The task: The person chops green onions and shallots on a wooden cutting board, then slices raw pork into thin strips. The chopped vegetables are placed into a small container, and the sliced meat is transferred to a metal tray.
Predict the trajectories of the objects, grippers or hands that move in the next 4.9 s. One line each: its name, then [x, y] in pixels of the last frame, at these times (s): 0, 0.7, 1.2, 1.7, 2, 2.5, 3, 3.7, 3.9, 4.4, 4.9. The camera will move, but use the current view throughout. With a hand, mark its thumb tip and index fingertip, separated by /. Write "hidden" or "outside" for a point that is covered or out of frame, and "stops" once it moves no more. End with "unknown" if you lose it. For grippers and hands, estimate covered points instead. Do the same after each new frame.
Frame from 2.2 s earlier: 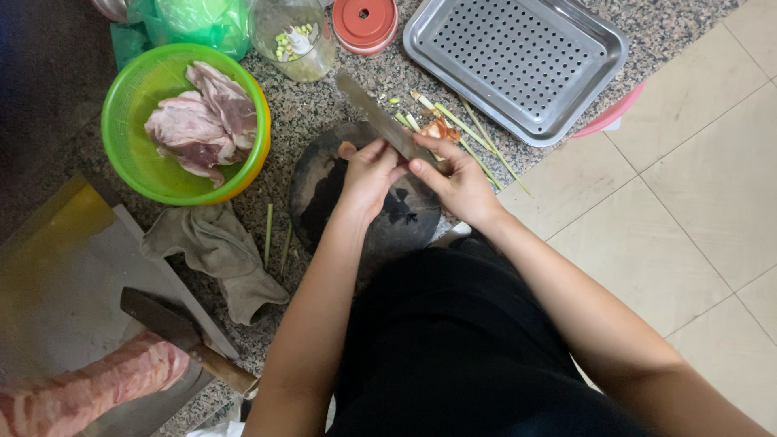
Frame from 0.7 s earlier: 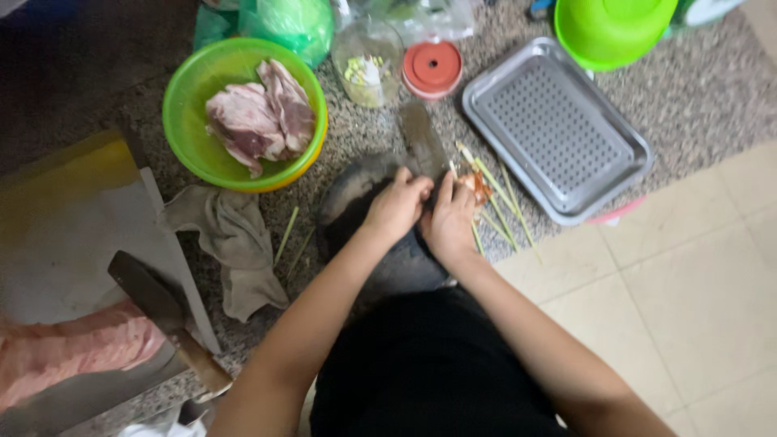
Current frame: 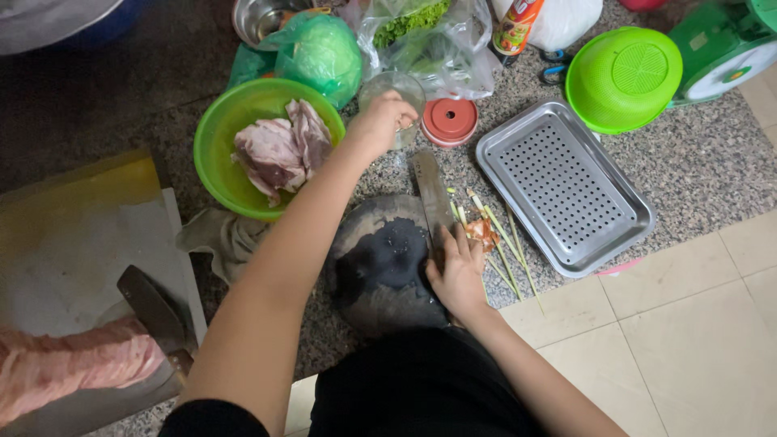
grey cloth rag: [221, 240] [221, 240] [221, 240] [239, 247] [263, 273] [282, 335] [245, 311] [268, 305] stops
perforated metal tray: [565, 188] [565, 188] [565, 188] [565, 188] [565, 188] [565, 188] [565, 188] [566, 185] [563, 189] [708, 182] [708, 182]
left hand: [398, 120]/[412, 113] [379, 169]/[379, 162] [293, 243]/[291, 233] [276, 259]/[260, 234] [248, 240]/[247, 239] [214, 310]/[239, 316] [294, 275]/[283, 255] [367, 282]/[369, 278] [343, 281]/[332, 268] [539, 272]/[526, 251] [532, 284]/[520, 262]
right hand: [431, 263]/[447, 226] [432, 251]/[436, 224] [378, 265]/[376, 243] [346, 271]/[349, 250] [334, 287]/[328, 270] [246, 291]/[244, 292] [431, 268]/[432, 259] [592, 259]/[620, 268] [597, 266]/[610, 273] [767, 276]/[751, 266] [720, 244]/[712, 248]

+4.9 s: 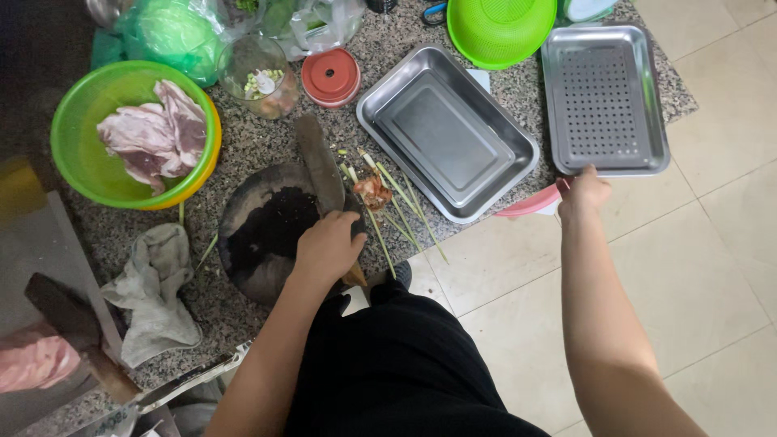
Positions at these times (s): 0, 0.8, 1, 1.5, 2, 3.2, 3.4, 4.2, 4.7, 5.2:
kitchen knife with wooden handle: [330, 197] [330, 197] [330, 197] [330, 197] [330, 197] [328, 214] [329, 216] [338, 215] [308, 251] [302, 261]
perforated metal tray: [603, 101] [584, 106] stops
deep solid metal tray: [447, 134] [408, 156] [421, 148] [439, 136] [361, 160] stops
strip of raw pork: [182, 119] [182, 119] [182, 119] [182, 119] [182, 119] [175, 134] [140, 132] [232, 238] [212, 234] [218, 232]
left hand: [362, 237]/[355, 217] [376, 234]/[370, 215] [375, 233]/[368, 215] [336, 229]/[334, 216] [88, 181]/[85, 173] [151, 138]/[152, 117] [117, 125]/[106, 124] [202, 247]/[198, 241] [242, 235]/[240, 224] [249, 230]/[252, 228]
right hand: [591, 163]/[589, 168] [459, 209]/[467, 204] [473, 198]/[482, 195] [489, 178]/[537, 171] [278, 253]/[285, 216] [282, 252]/[295, 244] [283, 249]/[294, 241] [295, 251]/[299, 253] [278, 275]/[284, 246] [276, 318]/[285, 275]

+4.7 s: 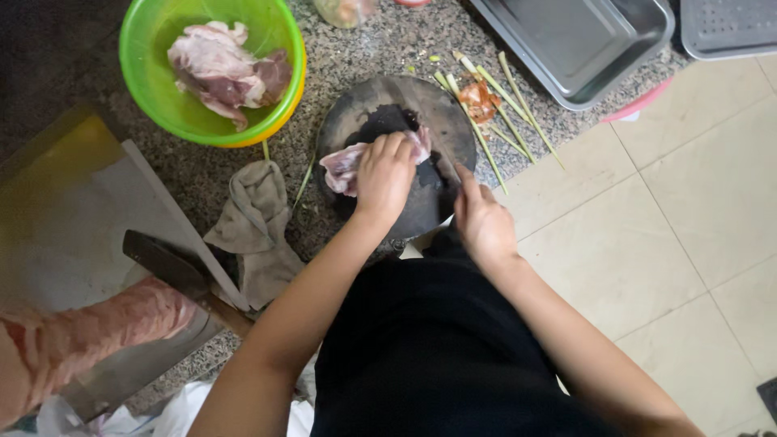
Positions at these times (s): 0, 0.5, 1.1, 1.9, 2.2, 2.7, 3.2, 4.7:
kitchen knife with wooden handle: [447, 172] [439, 185] [421, 142] [418, 150] [425, 156] [440, 191] [414, 138] [412, 134]
right hand: [460, 195]/[463, 165] [458, 240]/[462, 196] [439, 194]/[441, 154] [440, 200]/[440, 160] [448, 207]/[447, 166] [461, 239]/[461, 198] [434, 189]/[434, 149] [436, 185]/[435, 152]

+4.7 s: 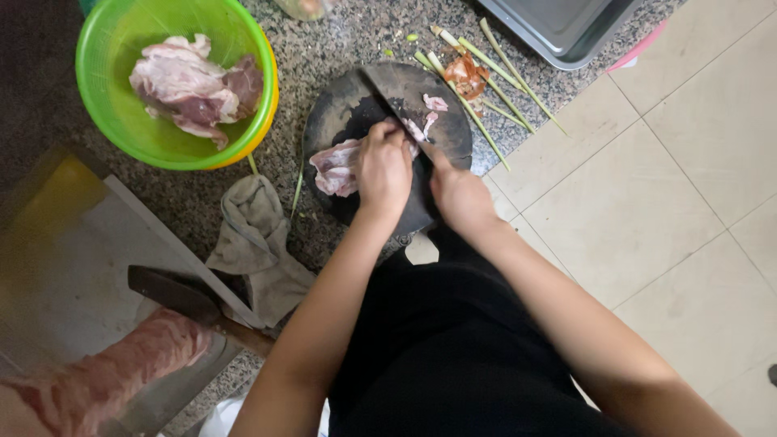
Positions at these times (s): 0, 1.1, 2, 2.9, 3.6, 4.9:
kitchen knife with wooden handle: [404, 125] [401, 135] [421, 135] [400, 129] [434, 193] [396, 138]
left hand: [406, 144]/[401, 134] [402, 156]/[397, 148] [407, 158]/[403, 141] [401, 159]/[398, 150] [402, 162]/[392, 143] [400, 156]/[391, 144]
right hand: [436, 178]/[430, 144] [431, 187]/[425, 151] [442, 172]/[439, 140] [425, 170]/[424, 157] [460, 235]/[459, 211] [422, 178]/[423, 164]

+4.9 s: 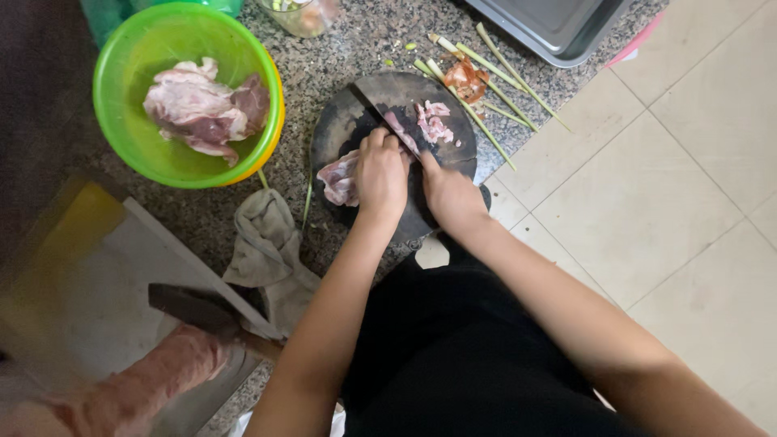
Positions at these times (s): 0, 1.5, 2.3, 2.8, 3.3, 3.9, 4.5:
kitchen knife with wooden handle: [398, 137] [413, 150] [435, 148] [433, 145] [430, 146] [438, 186] [442, 160]
strip of raw pork: [352, 172] [365, 161] [365, 180] [383, 168] [378, 171] [369, 168] [375, 158]
left hand: [403, 155]/[394, 143] [393, 165]/[383, 152] [339, 158]/[355, 154] [407, 202]/[371, 155] [387, 212]/[376, 161] [397, 155]/[388, 144] [385, 189]/[379, 150]
right hand: [426, 174]/[427, 161] [440, 187]/[444, 178] [456, 190]/[464, 183] [456, 189]/[463, 180] [454, 191]/[460, 179] [463, 212]/[461, 188] [470, 199]/[471, 178]

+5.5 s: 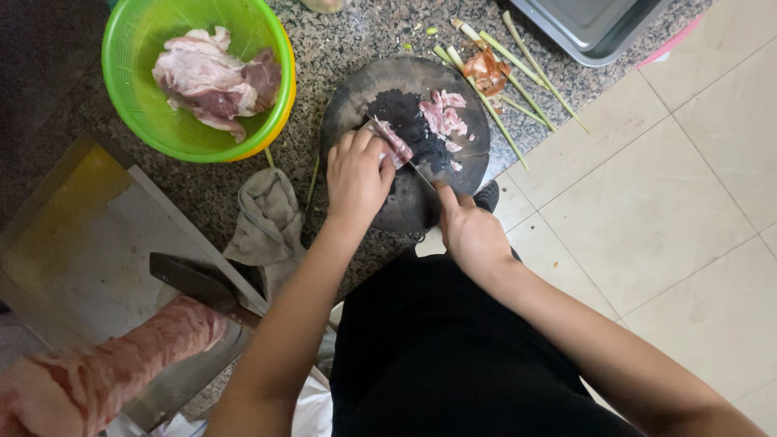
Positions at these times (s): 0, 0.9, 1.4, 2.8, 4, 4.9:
kitchen knife with wooden handle: [422, 178] [410, 173] [412, 171] [398, 132] [407, 154] [420, 186]
strip of raw pork: [370, 155] [350, 156] [345, 154] [360, 151] stops
left hand: [389, 161]/[381, 151] [380, 151]/[376, 134] [375, 151]/[372, 130] [378, 160]/[375, 146] [379, 155]/[376, 143] [375, 160]/[371, 145]
right hand: [444, 216]/[442, 182] [444, 220]/[437, 185] [444, 212]/[438, 183] [420, 165]/[425, 151] [436, 192]/[442, 181] [451, 218]/[450, 207]

